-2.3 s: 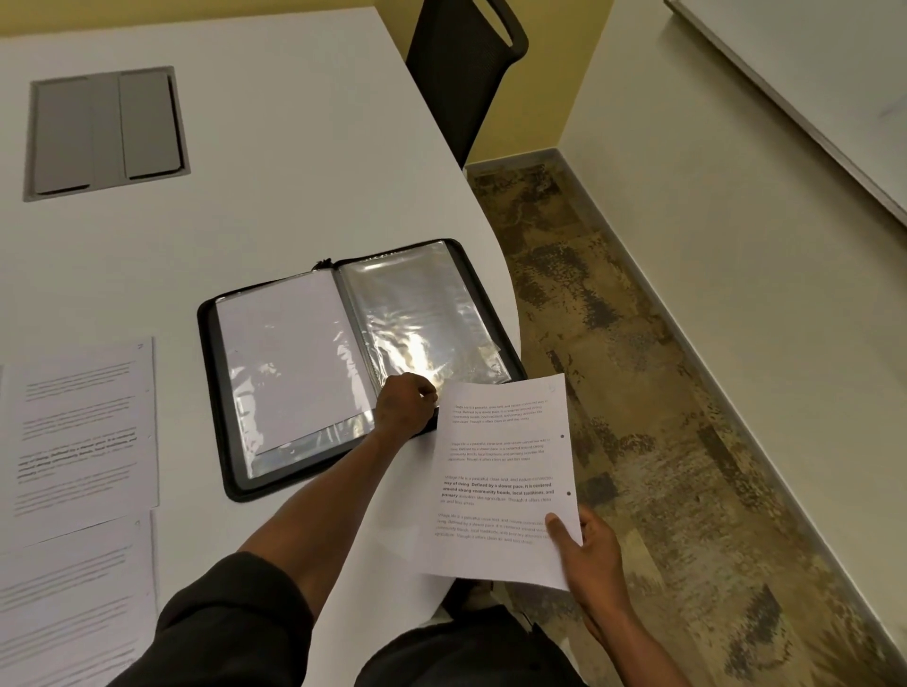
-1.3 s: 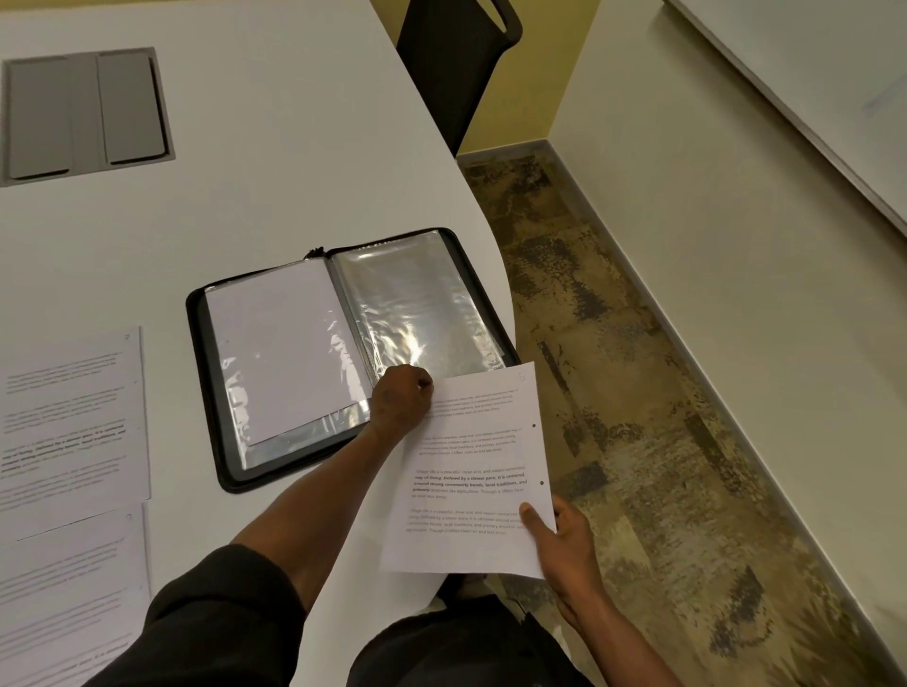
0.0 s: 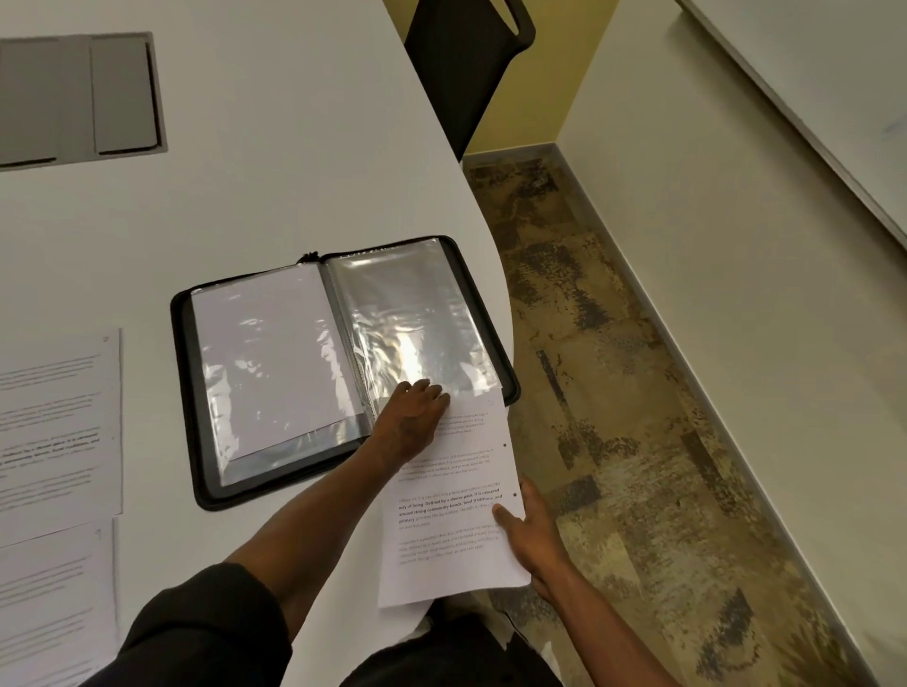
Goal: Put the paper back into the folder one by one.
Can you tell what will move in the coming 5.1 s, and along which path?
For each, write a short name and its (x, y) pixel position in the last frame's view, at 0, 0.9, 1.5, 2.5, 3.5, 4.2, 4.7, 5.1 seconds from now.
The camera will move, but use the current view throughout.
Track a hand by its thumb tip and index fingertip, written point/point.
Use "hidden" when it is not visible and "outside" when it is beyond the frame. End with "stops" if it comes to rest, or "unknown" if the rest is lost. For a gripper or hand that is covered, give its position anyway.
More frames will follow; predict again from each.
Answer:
printed paper sheet: (451, 496) (455, 458) (442, 441) (444, 365) (431, 345) (408, 309) stops
left hand: (432, 412)/(437, 403) (446, 434)/(440, 419) (402, 534)/(381, 507) (402, 452)/(382, 435) (414, 395)/(412, 399) (413, 392)/(413, 398) (405, 391)/(405, 387) (409, 396)/(401, 384)
right hand: (496, 506)/(500, 474) (500, 462)/(506, 444) (499, 464)/(497, 452) (498, 418)/(490, 412) (454, 444)/(446, 413) (426, 403)/(415, 370) (435, 421)/(432, 410) (466, 357)/(481, 350)

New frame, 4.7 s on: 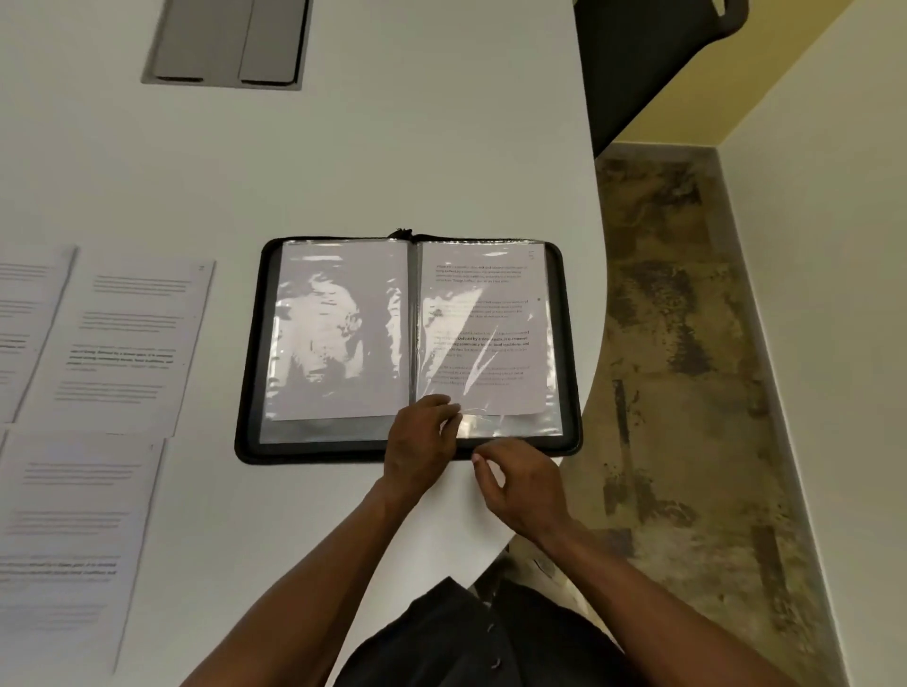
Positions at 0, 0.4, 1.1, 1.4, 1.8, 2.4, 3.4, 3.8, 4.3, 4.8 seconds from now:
printed paper sheet: (483, 327) (483, 327) (361, 312) (334, 334) (339, 328) stops
printed paper sheet: (20, 333) (20, 333) (20, 333) (20, 333) (20, 333) (20, 333) (20, 333) (20, 333) outside outside
clear plastic sleeve: (486, 336) (487, 336) (364, 319) (334, 348) stops
left hand: (456, 413)/(457, 407) (458, 419)/(455, 402) (338, 409)/(339, 408) (299, 423)/(296, 434) (294, 440)/(247, 410) (269, 487)/(228, 453) outside outside outside outside
right hand: (477, 456)/(477, 442) (533, 394)/(552, 389) (396, 383)/(390, 376) (395, 429)/(402, 392) (400, 465)/(393, 418) (355, 457)/(353, 400) outside/(17, 377) outside outside outside/(29, 343)

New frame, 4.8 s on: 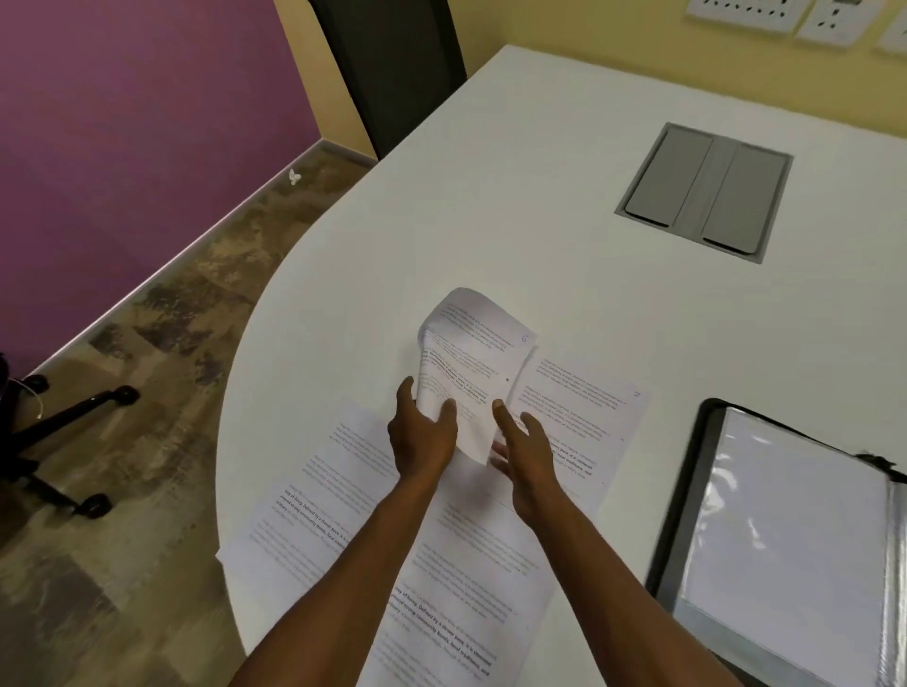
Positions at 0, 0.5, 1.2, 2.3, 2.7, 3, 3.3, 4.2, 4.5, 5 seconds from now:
printed paper sheet: (471, 368) (584, 469) outside outside outside outside outside outside outside outside
left hand: (451, 398)/(410, 378) (564, 527)/(537, 503) outside outside outside outside outside outside outside outside
right hand: (493, 404)/(514, 409) (644, 546)/(649, 516) outside outside outside outside outside outside outside outside

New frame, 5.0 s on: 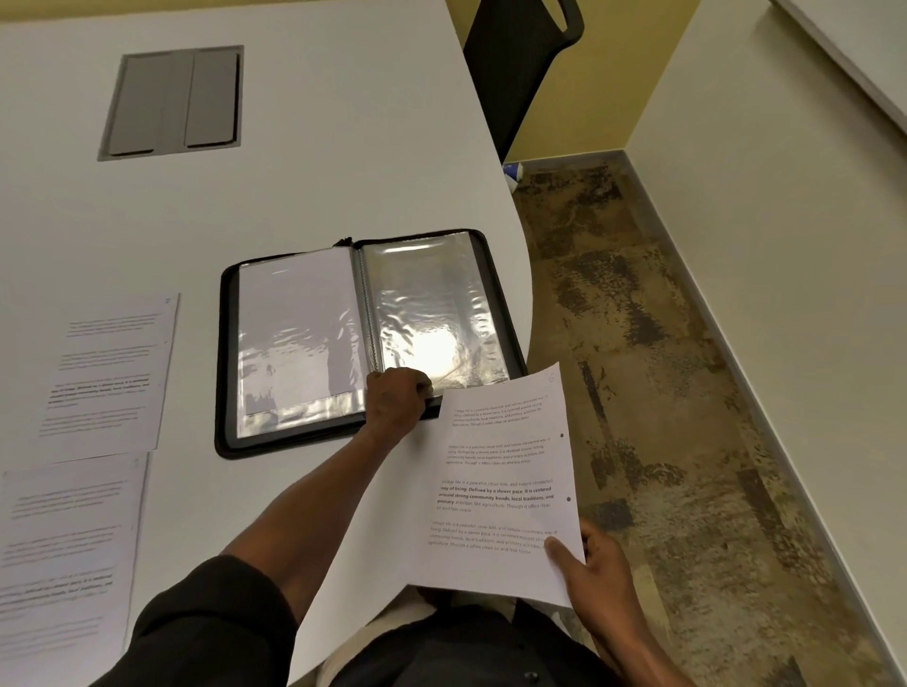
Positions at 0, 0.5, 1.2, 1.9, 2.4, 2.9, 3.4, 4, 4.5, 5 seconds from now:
printed paper sheet: (497, 482) (453, 480) (451, 478) (462, 480) (458, 471) (465, 468) (465, 446) (459, 433) (452, 409) (456, 408)
left hand: (419, 392)/(427, 396) (423, 387)/(424, 398) (452, 380)/(452, 381) (485, 371)/(479, 379) (484, 372)/(483, 377) (483, 371)/(482, 377) (482, 382)/(482, 375) (403, 475)/(386, 463) (406, 444)/(395, 437) (407, 455)/(394, 440)
right hand: (550, 539)/(546, 517) (502, 528)/(499, 509) (502, 530)/(493, 512) (502, 492)/(512, 445) (494, 475)/(505, 434) (494, 462)/(503, 424) (500, 442)/(502, 415) (500, 441)/(501, 426) (470, 486)/(498, 427) (512, 450)/(513, 441)

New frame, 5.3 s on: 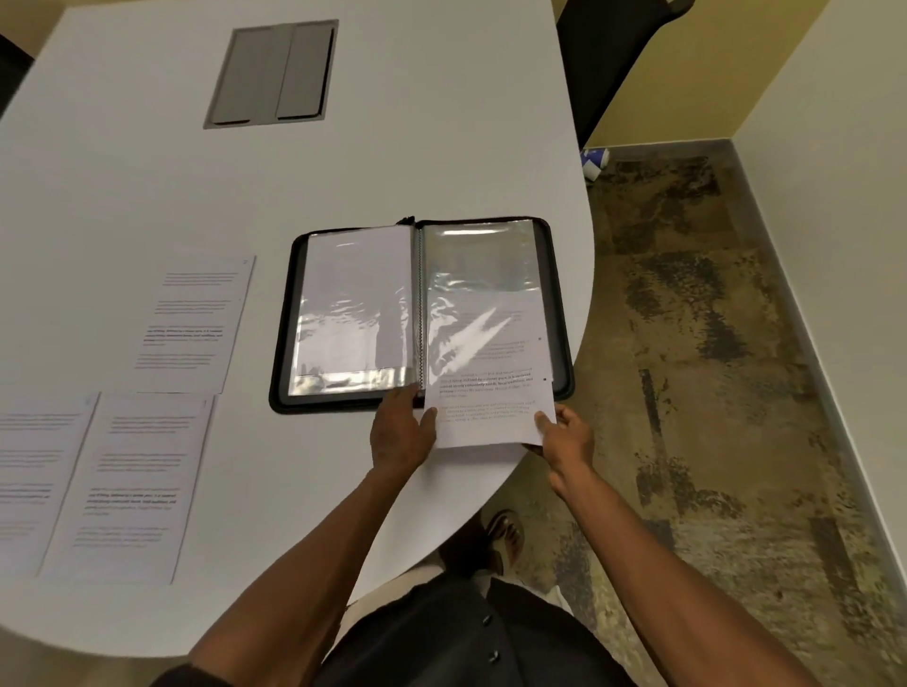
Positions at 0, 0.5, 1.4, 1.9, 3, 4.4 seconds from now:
printed paper sheet: (489, 368) (481, 345) (472, 305) (474, 302) (473, 286) (397, 258)
clear plastic sleeve: (485, 300) (485, 300) (485, 300) (485, 300) (484, 302) (398, 268)
left hand: (436, 410)/(420, 382) (468, 433)/(465, 371) (451, 391)/(455, 370) (451, 386)/(452, 365) (450, 381)/(447, 371) (378, 352)/(360, 319)
right hand: (536, 414)/(538, 406) (524, 414)/(527, 402) (494, 392)/(511, 370) (467, 413)/(484, 379) (484, 374)/(491, 367) (375, 327)/(383, 320)

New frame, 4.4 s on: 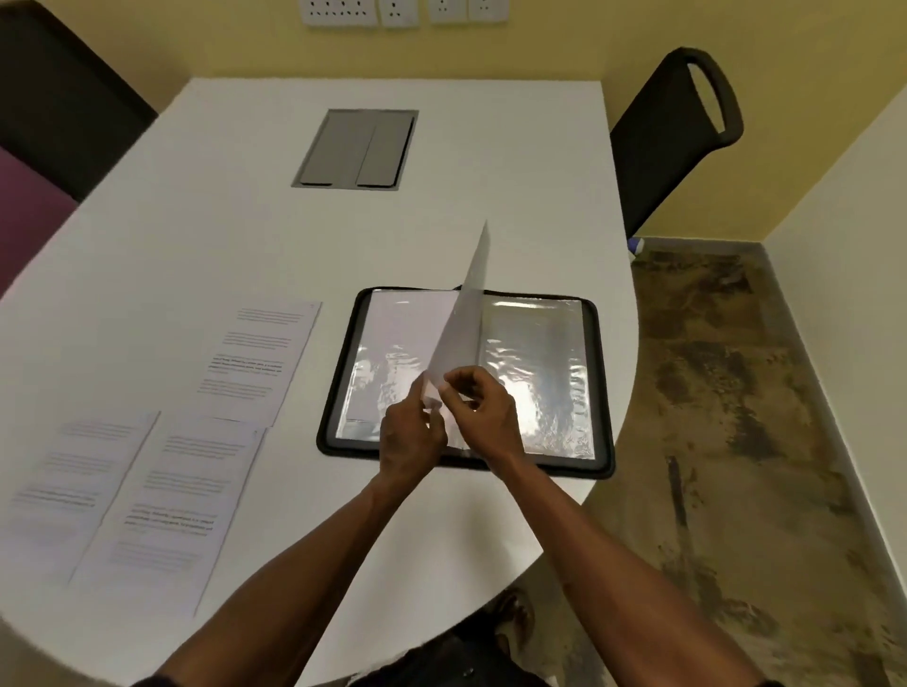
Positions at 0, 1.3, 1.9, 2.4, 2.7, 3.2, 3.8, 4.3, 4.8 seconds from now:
printed paper sheet: (461, 323) (406, 354) stops
printed paper sheet: (252, 361) (252, 361) (264, 352) (288, 347) (357, 375) (474, 450) (537, 492) (566, 559) (552, 568)
clear plastic sleeve: (459, 331) (404, 365) stops
left hand: (436, 408)/(423, 375) (217, 396)/(191, 384) (235, 403)/(214, 380) (236, 381)/(219, 369) (284, 408)/(280, 391) (416, 481)/(414, 456) (479, 500)/(466, 471) (474, 459)/(482, 443) (484, 446)/(487, 452)
right hand: (442, 386)/(448, 380) (254, 415)/(284, 395) (258, 384)/(285, 382) (302, 389)/(308, 377) (371, 434)/(376, 415) (510, 498)/(509, 487) (564, 560)/(571, 542) (597, 640)/(614, 627) (573, 651)/(591, 631)

